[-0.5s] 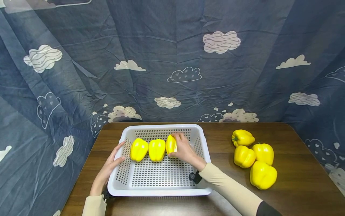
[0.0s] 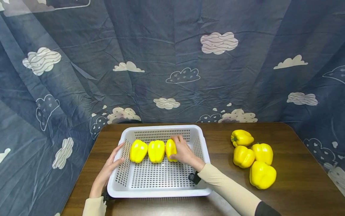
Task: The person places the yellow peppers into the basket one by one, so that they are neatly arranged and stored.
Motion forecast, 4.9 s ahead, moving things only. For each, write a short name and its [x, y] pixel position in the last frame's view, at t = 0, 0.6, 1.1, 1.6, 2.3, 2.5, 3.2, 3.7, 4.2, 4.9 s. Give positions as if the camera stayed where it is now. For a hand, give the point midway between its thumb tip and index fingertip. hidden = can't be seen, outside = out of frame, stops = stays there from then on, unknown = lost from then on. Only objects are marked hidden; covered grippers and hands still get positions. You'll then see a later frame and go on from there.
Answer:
right hand: [175, 146] [177, 142] [184, 138] [194, 135] [211, 135] [217, 137] [237, 146] [248, 153] [257, 164] [256, 166]

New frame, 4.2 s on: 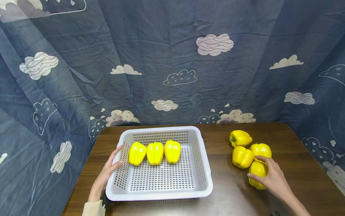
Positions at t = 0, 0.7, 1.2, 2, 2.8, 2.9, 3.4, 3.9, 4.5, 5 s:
large yellow bell pepper: [261, 175] [259, 173] [255, 162] [232, 151] [214, 145] [212, 145] [200, 145] [185, 147] [169, 150] [155, 155]
right hand: [256, 164] [255, 166] [252, 155] [232, 145] [215, 139] [213, 139] [203, 140] [188, 143] [173, 146] [159, 151]

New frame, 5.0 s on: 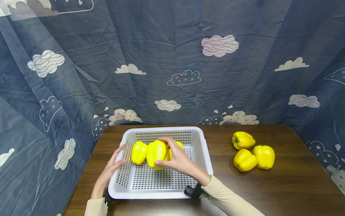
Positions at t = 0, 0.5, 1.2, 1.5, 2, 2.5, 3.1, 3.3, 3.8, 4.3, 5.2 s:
large yellow bell pepper: [158, 155] [147, 157] [135, 171] [134, 174] [133, 177] [134, 179] stops
right hand: [162, 150] [151, 152] [139, 164] [138, 168] [138, 171] [140, 174] [143, 171] [144, 169] [154, 161] [166, 154] [197, 145]

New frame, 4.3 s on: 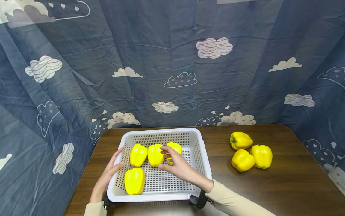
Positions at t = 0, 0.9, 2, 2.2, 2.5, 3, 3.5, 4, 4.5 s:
right hand: [165, 155] [194, 146] [223, 147] [227, 148] [232, 150] [240, 152] [241, 154] [238, 156] [237, 157]

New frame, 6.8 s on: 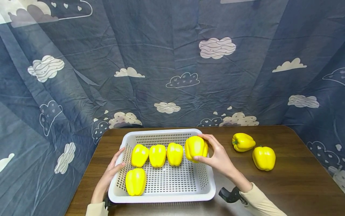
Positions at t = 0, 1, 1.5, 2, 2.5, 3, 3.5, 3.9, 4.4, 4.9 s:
yellow bell pepper: [196, 149] [169, 160] [156, 170] [153, 176] [153, 180] [154, 182] stops
right hand: [201, 145] [172, 156] [160, 166] [156, 172] [156, 176] [157, 178] [159, 178] [161, 174] [170, 165] [183, 156]

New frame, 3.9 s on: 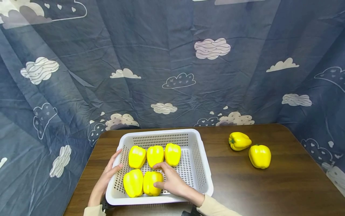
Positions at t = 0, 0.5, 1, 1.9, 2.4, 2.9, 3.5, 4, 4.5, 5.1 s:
yellow bell pepper with green stem: [240, 142] [240, 142] [240, 142] [240, 142] [240, 142] [239, 141] [239, 141] [238, 142] [236, 143] [233, 144]
right hand: [158, 174] [168, 165] [181, 156] [215, 144] [228, 141] [241, 138] [243, 139] [240, 140] [242, 141] [241, 144]

